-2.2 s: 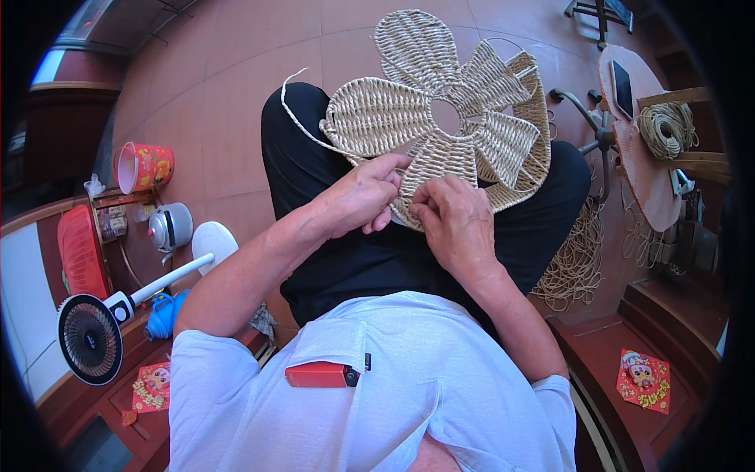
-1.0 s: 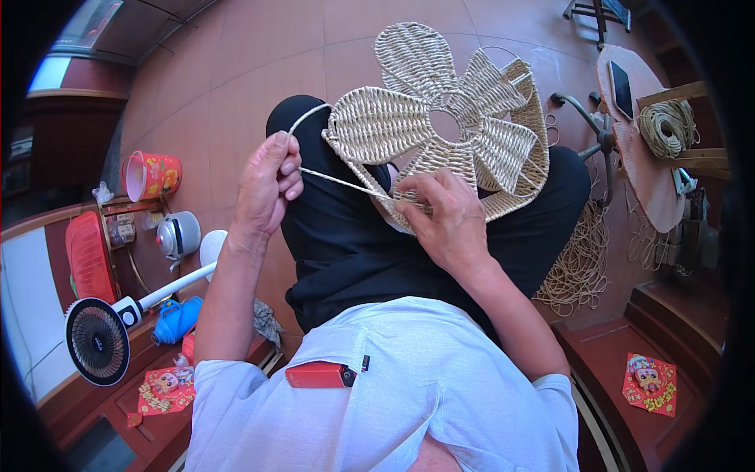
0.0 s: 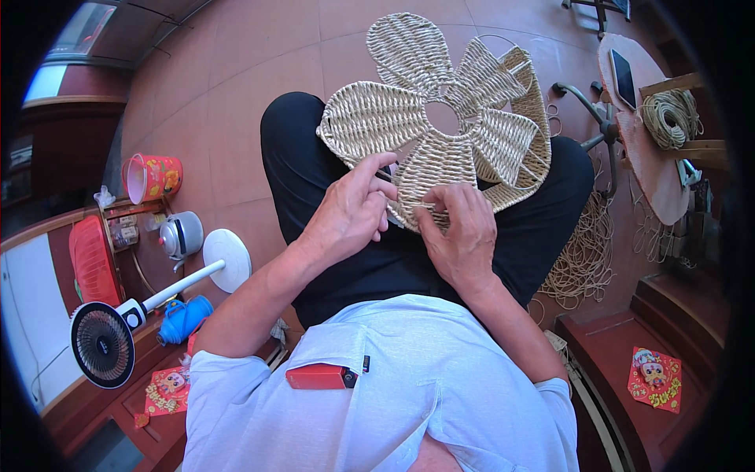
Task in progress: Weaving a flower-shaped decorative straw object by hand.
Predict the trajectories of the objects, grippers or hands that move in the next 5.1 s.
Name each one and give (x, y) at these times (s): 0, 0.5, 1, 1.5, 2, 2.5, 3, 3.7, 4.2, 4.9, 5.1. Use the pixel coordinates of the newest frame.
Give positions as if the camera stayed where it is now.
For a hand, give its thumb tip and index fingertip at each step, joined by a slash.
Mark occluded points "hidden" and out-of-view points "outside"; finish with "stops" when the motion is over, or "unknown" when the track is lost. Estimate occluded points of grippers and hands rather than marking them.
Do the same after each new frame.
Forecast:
strand of straw cord: (394, 195) (395, 205) hidden hidden hidden (339, 146) (359, 215) (316, 244) (405, 255) (417, 257) (417, 258)
left hand: (378, 197)/(390, 159) (388, 196)/(404, 166) (391, 195)/(414, 166) (392, 194)/(411, 163) (389, 190)/(410, 168) (403, 188)/(425, 156) (273, 178)/(311, 163) (302, 188)/(322, 178) (404, 206)/(401, 200) (418, 207)/(414, 204) (417, 205)/(412, 203)
right hand: (424, 210)/(433, 201) (426, 216)/(428, 207) (417, 215)/(423, 207) (411, 205)/(413, 200) (405, 201)/(414, 192) (421, 207)/(424, 204) (501, 226)/(501, 220) (452, 226)/(448, 210) (451, 230)/(448, 213) (477, 217)/(484, 181) (463, 212)/(450, 188)

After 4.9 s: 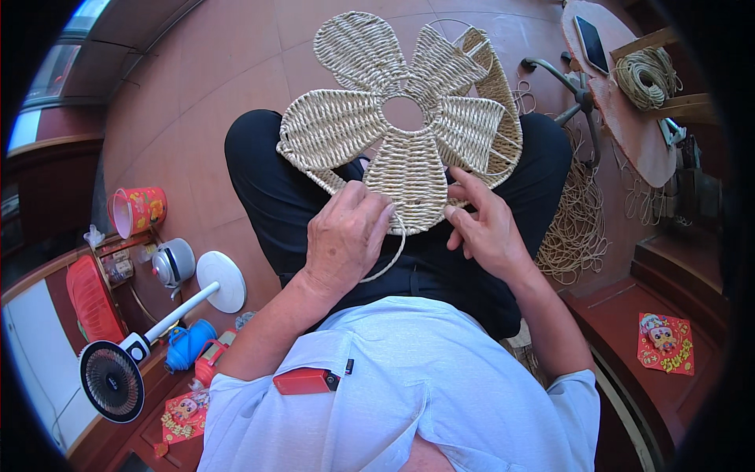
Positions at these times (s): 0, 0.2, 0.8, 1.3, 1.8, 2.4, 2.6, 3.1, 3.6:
strand of straw cord: (394, 260) (395, 260) (396, 260) (325, 232) (377, 275) (487, 203) (537, 204) (548, 179) (534, 168)
left hand: (388, 209)/(384, 206) (387, 207)/(381, 205) (392, 204)/(387, 200) (411, 211)/(413, 202) (419, 207)/(416, 200) (400, 136)/(403, 125) (323, 147)/(329, 143) (324, 182)/(326, 176) (330, 190)/(333, 185)
right hand: (451, 209)/(456, 171) (437, 206)/(421, 183) (429, 204)/(418, 184) (432, 208)/(424, 167) (451, 208)/(438, 168) (506, 176)/(489, 186) (576, 171)/(562, 176) (530, 200)/(540, 176) (451, 203)/(454, 183)

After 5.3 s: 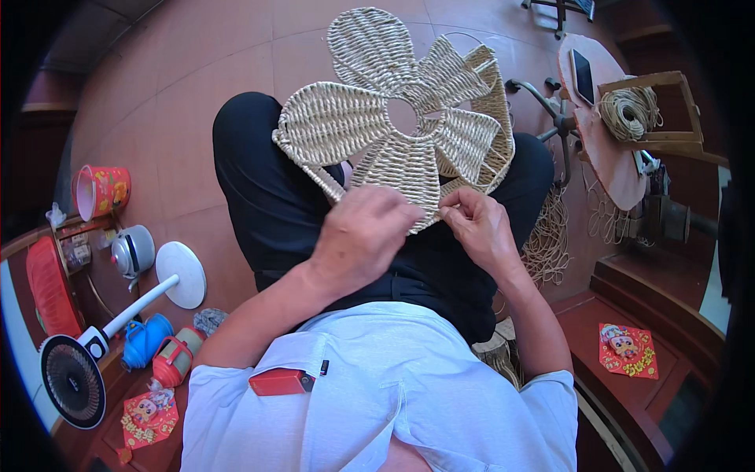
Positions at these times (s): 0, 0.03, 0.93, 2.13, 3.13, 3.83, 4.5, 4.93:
strand of straw cord: (444, 210) (442, 211) (440, 205) (516, 162) (524, 172) (507, 176) (502, 188) (421, 210)
left hand: (392, 222)/(408, 206) (409, 231)/(428, 213) (417, 238)/(436, 211) (399, 226)/(418, 209) (409, 215)/(416, 205) (410, 210)/(411, 202) (420, 217)/(427, 206) (406, 205)/(415, 190)
right hand: (446, 210)/(446, 207) (447, 210)/(446, 207) (448, 217)/(449, 196) (433, 209)/(431, 183) (425, 214)/(419, 174) (418, 213)/(406, 183) (424, 210)/(415, 183) (426, 215)/(427, 180)

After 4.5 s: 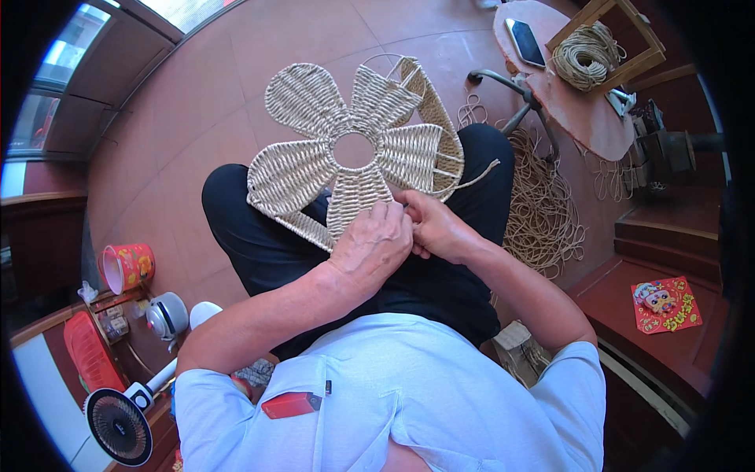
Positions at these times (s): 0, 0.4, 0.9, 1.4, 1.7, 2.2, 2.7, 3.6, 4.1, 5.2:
flower-shaped woven straw basket: (354, 156) (354, 157) (352, 158) (348, 162) (363, 150) (405, 136) (418, 132) (351, 160) stops
strand of straw cord: (466, 185) (392, 230) (343, 238) (292, 192) hidden hidden hidden (426, 231) (356, 183) (288, 167)
orange-handled scissors: hidden hidden hidden hidden hidden (336, 269) (328, 262) (175, 238) (326, 278) (339, 265)
left hand: (393, 237)/(396, 225) (371, 230)/(377, 214) (308, 235)/(309, 225) (192, 179)/(198, 170) (227, 235)/(227, 240) (320, 278)/(322, 279) (338, 258)/(335, 260) (198, 236)/(199, 239) (315, 303)/(306, 293) (328, 293)/(320, 282)
right hand: (398, 229)/(387, 206) (398, 233)/(394, 200) (403, 230)/(400, 199) (376, 218)/(377, 212) (406, 194)/(403, 197) (456, 188)/(454, 181) (460, 192)/(464, 183) (386, 214)/(388, 216) (349, 216)/(356, 213) (331, 218)/(334, 212)

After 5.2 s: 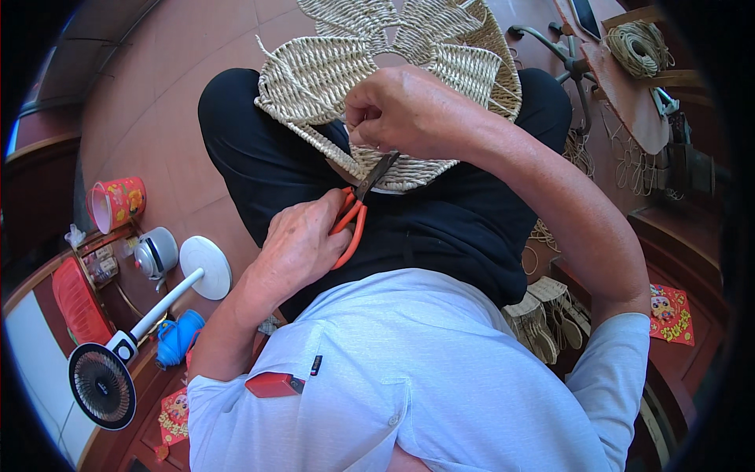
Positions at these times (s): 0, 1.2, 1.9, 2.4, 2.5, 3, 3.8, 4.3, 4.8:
strand of straw cord: (302, 86) (313, 75) (380, 62) (257, 211) (257, 211) hidden hidden hidden hidden
orange-handled scissors: (359, 195) (365, 191) (198, 167) hidden hidden hidden hidden hidden hidden
left hand: (342, 227)/(333, 214) (345, 220)/(338, 207) (219, 168)/(223, 174) (281, 181)/(283, 177) (269, 213)/(271, 207) (212, 175)/(209, 168) (389, 160)/(386, 154) (383, 176)/(388, 162) (379, 196)/(404, 159)
right hand: (361, 135)/(365, 128) (364, 129)/(372, 126) (388, 106)/(381, 101) (374, 172)/(360, 155) (434, 143)/(426, 130) (436, 169)/(429, 152) (432, 183)/(417, 159) stops

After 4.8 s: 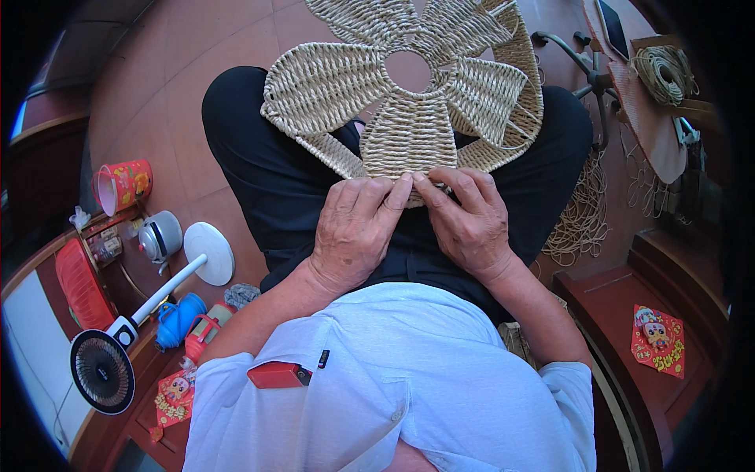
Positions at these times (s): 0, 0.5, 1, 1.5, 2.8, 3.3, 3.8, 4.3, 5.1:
left hand: (384, 208)/(412, 174) (387, 209)/(412, 174) (396, 204)/(409, 170) (392, 204)/(408, 175) (414, 177)/(412, 171) (413, 177)/(412, 170) (408, 174)/(406, 169) (417, 178)/(423, 169) (407, 189)/(429, 172)
right hand: (438, 203)/(421, 176) (436, 204)/(423, 177) (452, 182)/(461, 143) (437, 180)/(445, 146) (447, 181)/(442, 140) (446, 182)/(439, 138) (447, 181)/(438, 140) (446, 177)/(444, 138) (448, 175)/(436, 156)

